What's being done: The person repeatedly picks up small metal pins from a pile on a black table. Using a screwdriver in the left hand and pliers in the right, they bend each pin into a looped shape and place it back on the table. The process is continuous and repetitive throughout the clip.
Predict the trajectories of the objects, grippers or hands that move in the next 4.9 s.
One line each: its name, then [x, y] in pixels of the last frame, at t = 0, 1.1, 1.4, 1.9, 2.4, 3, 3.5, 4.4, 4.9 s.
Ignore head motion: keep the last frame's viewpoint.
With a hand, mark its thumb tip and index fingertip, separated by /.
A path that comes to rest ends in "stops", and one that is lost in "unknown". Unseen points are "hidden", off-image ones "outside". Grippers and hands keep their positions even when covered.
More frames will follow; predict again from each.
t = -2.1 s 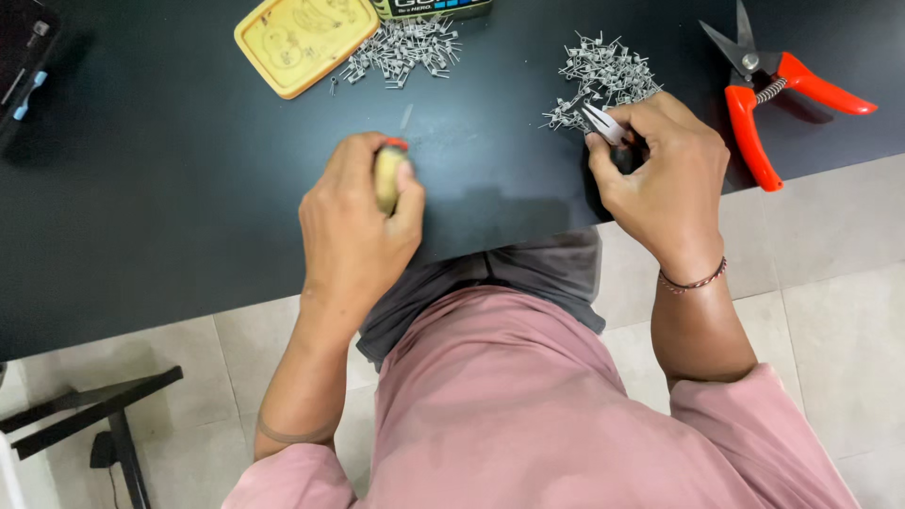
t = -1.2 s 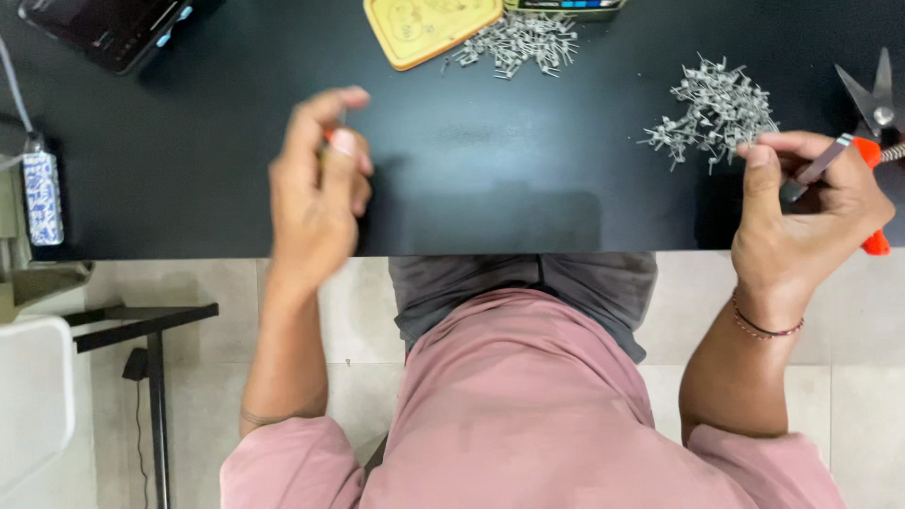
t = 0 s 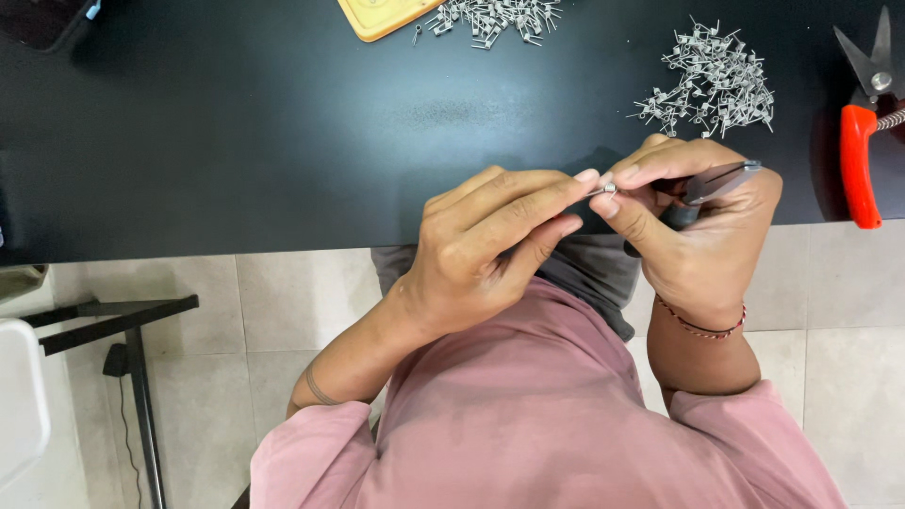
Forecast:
yellow-handled screwdriver: [509, 252] [482, 201] [480, 197] [476, 200] [474, 204] [473, 199] [476, 199] [477, 206] [475, 199]
black-handled pliers: [700, 194] [597, 187] [607, 183] [610, 184] [611, 185] [616, 183] [626, 175] [589, 180] [590, 183]
small coiled metal pin: [608, 187] [550, 153] [546, 147] [538, 148] [537, 169] [533, 151] [538, 150] [537, 131] [531, 124]
left hand: [574, 217]/[586, 187] [531, 180]/[543, 141] [527, 172]/[542, 136] [524, 174]/[539, 135] [534, 181]/[534, 138] [526, 178]/[534, 138] [534, 185]/[542, 141] [523, 148]/[528, 120] [509, 140]/[517, 128]
right hand: [593, 192]/[626, 186] [569, 202]/[575, 152] [580, 190]/[593, 133] [580, 195]/[592, 142] [582, 194]/[590, 149] [593, 192]/[601, 173] [613, 194]/[603, 145] [568, 190]/[567, 147] [572, 194]/[569, 151]

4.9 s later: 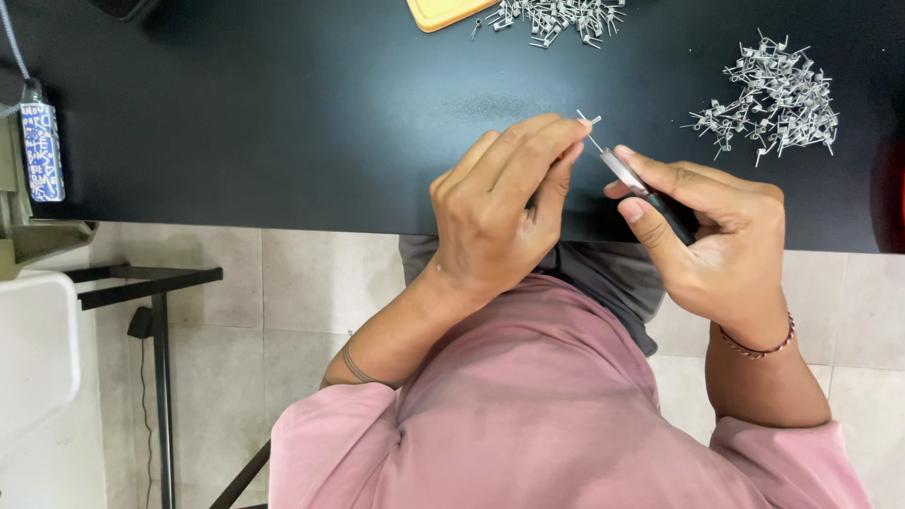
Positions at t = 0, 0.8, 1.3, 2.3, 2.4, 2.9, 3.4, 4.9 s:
yellow-handled screwdriver: [526, 194] [523, 183] [540, 210] [533, 194] [546, 213] [561, 200] [530, 193] hidden
black-handled pliers: [642, 189] [640, 196] [642, 199] [648, 196] [647, 197] [646, 203] [641, 204] [690, 282]
small coiled metal pin: [590, 124] [583, 149] [590, 159] [599, 158] [598, 160] [600, 170] [594, 170] [610, 251]
left hand: [568, 138]/[578, 127] [569, 178]/[588, 155] [567, 179]/[592, 156] [575, 179]/[584, 151] [575, 182]/[600, 164] [580, 169]/[612, 162] [589, 172]/[602, 163] [599, 249]/[603, 238]
right hand: [621, 199]/[623, 155] [618, 205]/[613, 165] [623, 206]/[616, 165] [627, 206]/[621, 167] [625, 206]/[619, 169] [624, 210]/[619, 173] [618, 214]/[613, 177] [666, 272]/[688, 241]

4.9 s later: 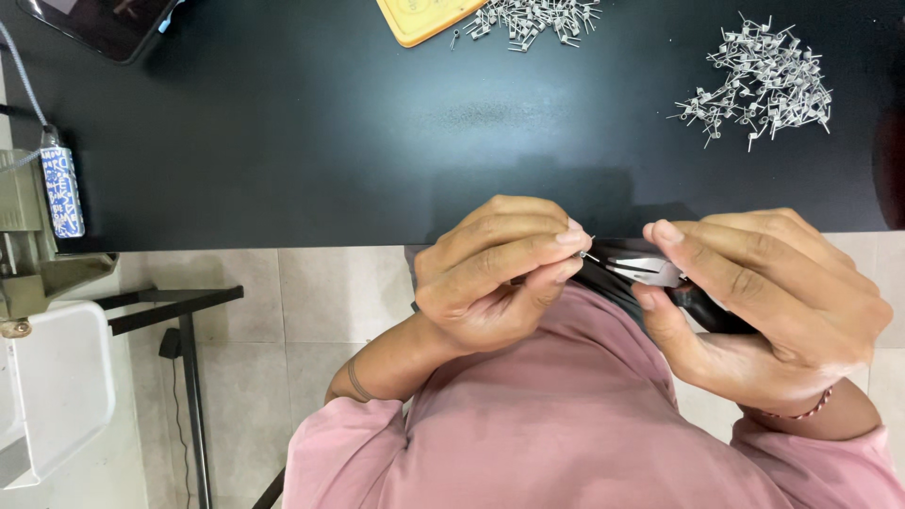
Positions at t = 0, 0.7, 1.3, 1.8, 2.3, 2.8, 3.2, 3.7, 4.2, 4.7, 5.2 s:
yellow-handled screwdriver: hidden [525, 265] [498, 226] [497, 232] [492, 220] [502, 217] [504, 218] [492, 212] [490, 208] [493, 205] [469, 156]
black-handled pliers: [670, 277] [661, 268] [656, 230] [631, 230] [630, 202] [641, 158] [646, 180] [613, 239] [623, 244] [609, 244] [679, 207]
small coiled metal pin: [585, 252] [582, 261] [562, 215] [568, 216] [566, 185] [585, 186] [593, 217] [565, 214] [559, 204] [562, 204] hidden
left hand: [571, 251]/[571, 240] [567, 266]/[559, 257] [550, 227]/[557, 214] [553, 215]/[557, 208] [552, 187]/[560, 186] [572, 195]/[574, 173] [578, 212]/[591, 201] [551, 207]/[551, 200] [549, 200]/[549, 193] [549, 199]/[553, 192] [509, 125]/[490, 50]
right hand: [646, 268]/[665, 235] [639, 247]/[648, 224] [631, 242]/[635, 203] [599, 239]/[608, 194] [606, 219]/[601, 177] [590, 189]/[609, 169] [606, 224]/[612, 192] [603, 232]/[617, 207] [623, 230]/[622, 207] [612, 231]/[609, 212] [662, 212]/[688, 172]

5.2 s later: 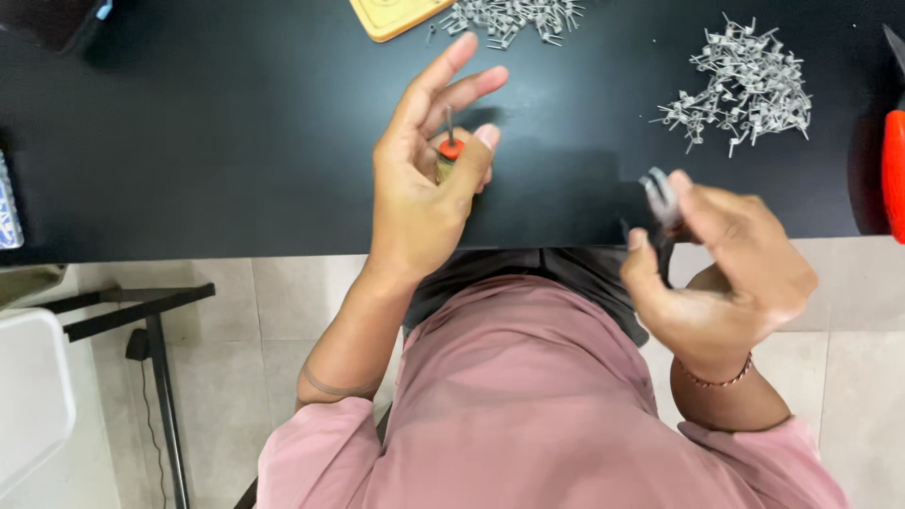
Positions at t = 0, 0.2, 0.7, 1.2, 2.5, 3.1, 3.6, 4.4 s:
yellow-handled screwdriver: [447, 163] [471, 166] [488, 187] [539, 257] [486, 216] hidden hidden [501, 209]
black-handled pliers: [665, 216] [760, 146] [725, 139] [753, 179] [611, 207] [609, 198] [609, 204] [617, 204]
small coiled metal pin: hidden hidden hidden [655, 188] [562, 167] [550, 135] [550, 161] [561, 170]
left hand: [489, 129]/[467, 48] [483, 156]/[487, 84] [530, 189]/[527, 131] [614, 230]/[632, 182] [544, 195]/[556, 157] [528, 152]/[536, 138] [515, 170]/[541, 148] [558, 200]/[551, 156]
right hand: [647, 220]/[675, 181] [736, 166]/[745, 145] [692, 138]/[717, 155] [663, 196]/[672, 190] [586, 217]/[594, 167] [591, 207]/[594, 164] [594, 209]/[592, 169] [599, 215]/[594, 177]

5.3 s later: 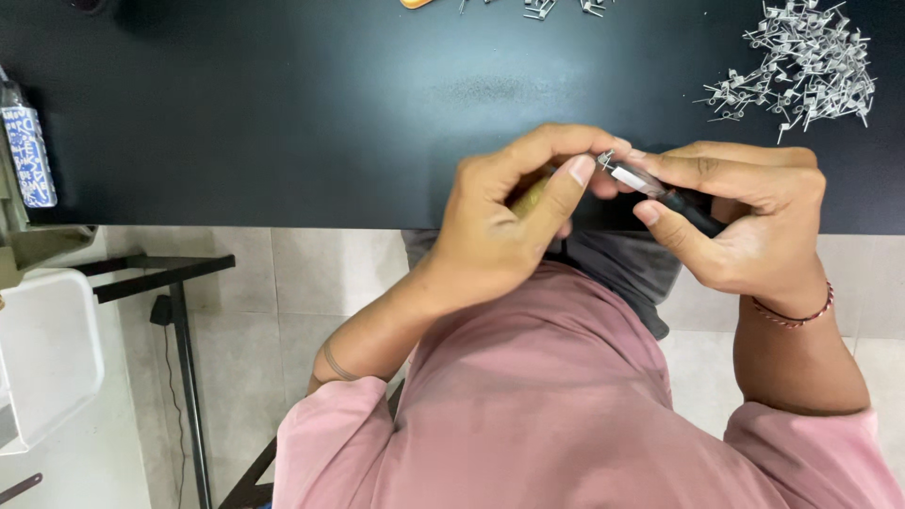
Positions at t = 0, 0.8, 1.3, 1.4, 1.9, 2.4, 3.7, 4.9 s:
yellow-handled screwdriver: [532, 197] hidden hidden hidden hidden [512, 209] [519, 206] [497, 206]
black-handled pliers: [655, 189] [675, 222] [682, 236] [682, 236] [680, 239] [679, 218] [660, 157] [629, 228]
small coiled metal pin: [605, 158] [615, 175] [611, 215] [610, 216] [603, 236] [586, 188] [604, 175] [587, 201]
left hand: [583, 163]/[616, 146] [589, 177]/[597, 163] [598, 213]/[598, 196] [598, 217]/[597, 201] [581, 229]/[583, 217] [570, 188]/[574, 177] [588, 174]/[597, 172] [576, 193]/[583, 187]
right hand: [632, 195]/[630, 158] [649, 229]/[665, 180] [660, 226]/[682, 192] [657, 222]/[681, 191] [652, 222]/[663, 193] [650, 222]/[664, 187] [609, 191]/[624, 161] [639, 213]/[643, 196]

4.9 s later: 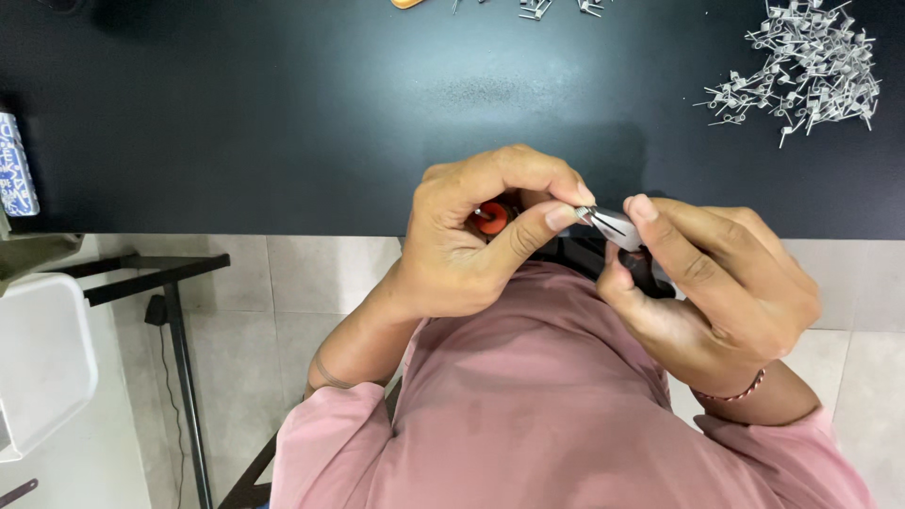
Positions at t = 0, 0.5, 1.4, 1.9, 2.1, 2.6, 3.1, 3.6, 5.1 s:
yellow-handled screwdriver: [489, 219] [490, 219] [495, 206] [489, 160] [510, 158] [498, 177] [576, 203] hidden hidden
black-handled pliers: [626, 238] [625, 244] [647, 231] [789, 180] [862, 139] [753, 135] [842, 134] [766, 170] [645, 179]
small coiled metal pin: [583, 212] [579, 206] [590, 187] hidden hidden hidden hidden hidden hidden
small coiled metal pin: hidden hidden hidden hidden hidden hidden [750, 119] [665, 166] [591, 120]
left hand: [571, 207]/[579, 199] [570, 201]/[570, 193] [577, 185]/[588, 178] [523, 136]/[492, 35] [507, 145]/[506, 85] [519, 166]/[526, 98] [604, 207]/[639, 148] [636, 208]/[656, 150] [564, 133]/[576, 113]
right hand: [636, 221]/[640, 206] [614, 227]/[628, 209] [631, 225]/[658, 201] [734, 191]/[789, 148] [821, 169]/[839, 131] [738, 121]/[734, 138] [743, 111]/[760, 111] [668, 157]/[686, 157] [621, 189]/[636, 143]

